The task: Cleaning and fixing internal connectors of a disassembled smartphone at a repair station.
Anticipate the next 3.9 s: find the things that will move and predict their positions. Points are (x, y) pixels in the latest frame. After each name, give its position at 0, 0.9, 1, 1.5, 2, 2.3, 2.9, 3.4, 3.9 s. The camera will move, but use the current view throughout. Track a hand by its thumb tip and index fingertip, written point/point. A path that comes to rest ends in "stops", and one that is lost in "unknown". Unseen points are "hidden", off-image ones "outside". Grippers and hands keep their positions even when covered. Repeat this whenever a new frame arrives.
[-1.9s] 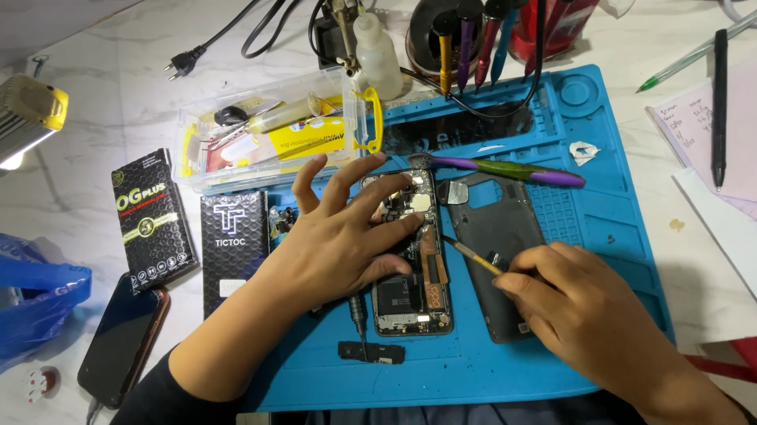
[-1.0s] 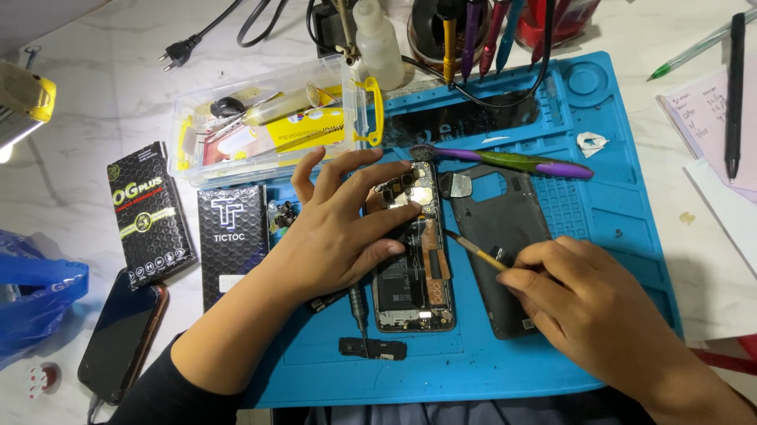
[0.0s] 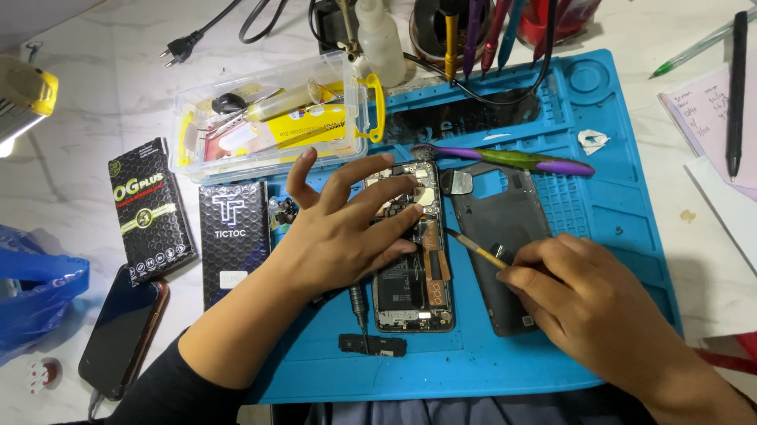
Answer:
gold-handled craft knife: (504, 267) (504, 267) (504, 269) (500, 268) (497, 270) (499, 267) (490, 274) stops
left hand: (419, 243)/(412, 217) (411, 245)/(415, 213) (411, 245)/(418, 215) (416, 239)/(409, 218) (410, 247)/(405, 223) (420, 249)/(407, 214) (401, 247)/(401, 220) (406, 244)/(406, 221) (407, 236)/(409, 222)
right hand: (522, 293)/(506, 276) (517, 292)/(502, 273) (519, 294)/(503, 276) (517, 289)/(504, 277) (513, 290)/(505, 276) (517, 290)/(505, 275) (506, 288)/(502, 279) stops

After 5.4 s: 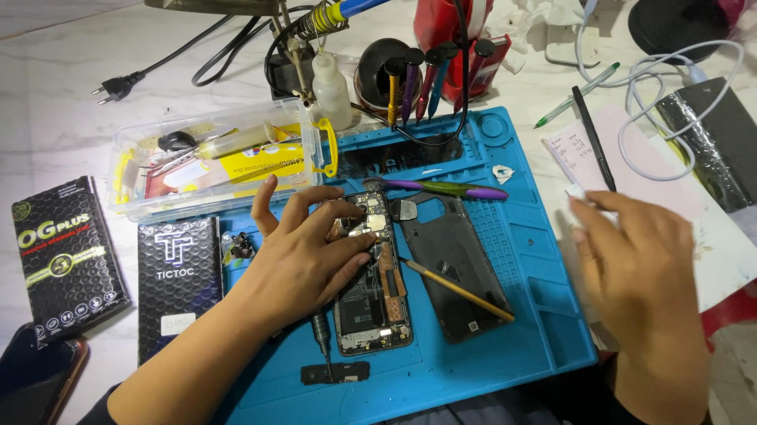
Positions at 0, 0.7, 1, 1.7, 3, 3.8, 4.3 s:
gold-handled craft knife: (458, 289) (453, 280) (445, 277) (445, 276) (445, 278) (450, 277) (452, 277)
right hand: (575, 238)/(573, 206) (463, 302)/(442, 281) (461, 303)/(441, 280) (464, 302)/(442, 282) (460, 300)/(441, 282) (466, 302)/(447, 283) (466, 302)/(447, 281)

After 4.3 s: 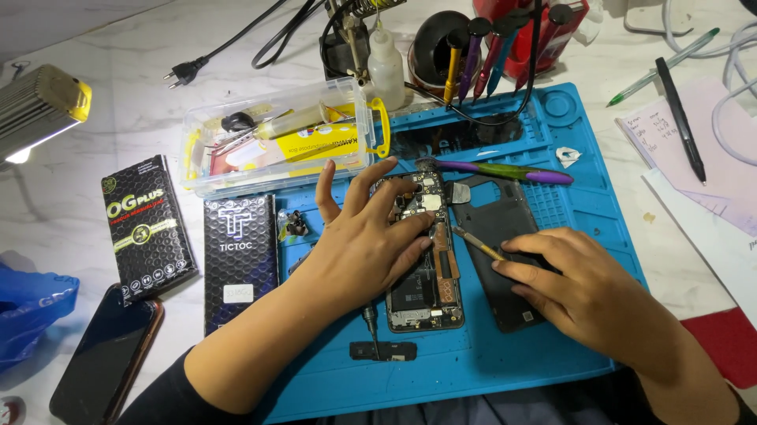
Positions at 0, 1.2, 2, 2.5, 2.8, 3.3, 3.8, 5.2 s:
gold-handled craft knife: (506, 263) (507, 251) (539, 234) hidden hidden hidden hidden hidden
black plastic motherboard cover: hidden (308, 291) (308, 291) (308, 291) (308, 290) (308, 275) (359, 246) (355, 228)
left hand: (429, 237)/(427, 224) (420, 234)/(404, 239) (373, 219)/(374, 206) (325, 206)/(336, 206) (304, 244)/(313, 235) (302, 241)/(310, 238) (353, 236)/(362, 200) (352, 209)/(325, 228)
right hand: (519, 291)/(500, 267) (521, 284)/(496, 265) (545, 287)/(512, 251) (435, 287)/(396, 269) (421, 280)/(391, 263) (369, 271)/(385, 266) (398, 235)/(404, 181) (401, 229)/(406, 181)

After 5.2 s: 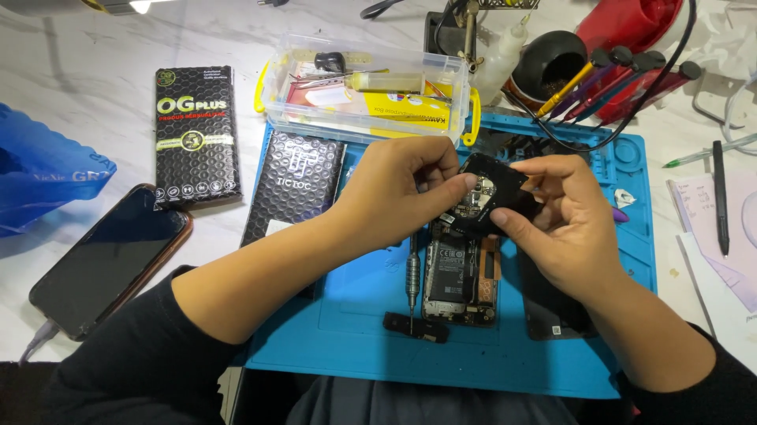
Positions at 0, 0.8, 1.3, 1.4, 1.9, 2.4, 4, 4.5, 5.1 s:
black plastic motherboard cover: (487, 197) (502, 188) (523, 172) (527, 170) (515, 176) (520, 188) hidden hidden (238, 97)
left hand: (471, 180)/(438, 190) (475, 179)/(463, 189) (484, 198)/(473, 194) (487, 206)/(476, 200) (476, 198)/(460, 199) (479, 198)/(478, 191) unknown
right hand: (495, 214)/(519, 171) (509, 202)/(536, 160) (509, 191)/(505, 183) (502, 196)/(500, 195) (522, 194)/(514, 192) (512, 207)/(510, 212) unknown

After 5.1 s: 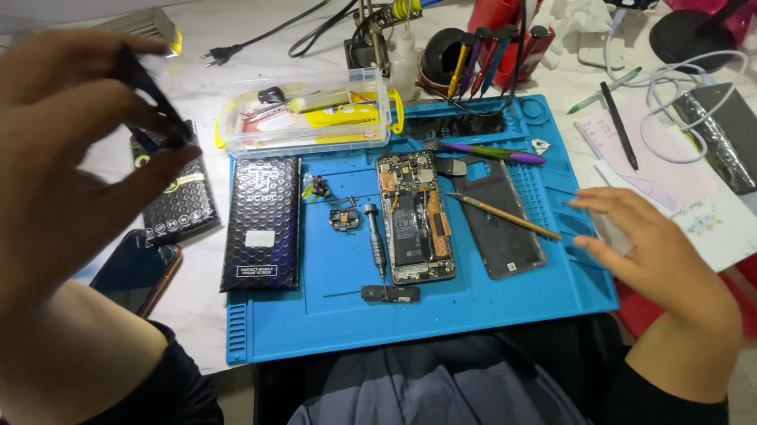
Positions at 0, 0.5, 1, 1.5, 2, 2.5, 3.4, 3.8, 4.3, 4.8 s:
gold-handled craft knife: (506, 216) (504, 211) (502, 208) (497, 200) (493, 197) (573, 213) (556, 237) (550, 235) (541, 229) (561, 227)
black plastic motherboard cover: (151, 97) (156, 150) (178, 160) (201, 173) (337, 133) (376, 157) (443, 228) (466, 297) (473, 305) hidden
left hand: (197, 141)/(163, 133) (190, 167)/(145, 160) (218, 179)/(170, 156) (236, 199)/(191, 178) (331, 176)/(334, 149) (381, 188)/(372, 183) (434, 267)/(432, 252) (451, 321)/(449, 305) (451, 335)/(457, 313) (475, 343)/(505, 318)
right hand: (575, 245)/(568, 206) (550, 233)/(540, 215) (548, 225)/(540, 213) (542, 219)/(536, 209) (533, 222)/(529, 209) (605, 210)/(585, 216) (527, 226)/(527, 220) (520, 223)/(527, 226) (514, 219)/(511, 213) (532, 214)/(530, 207)

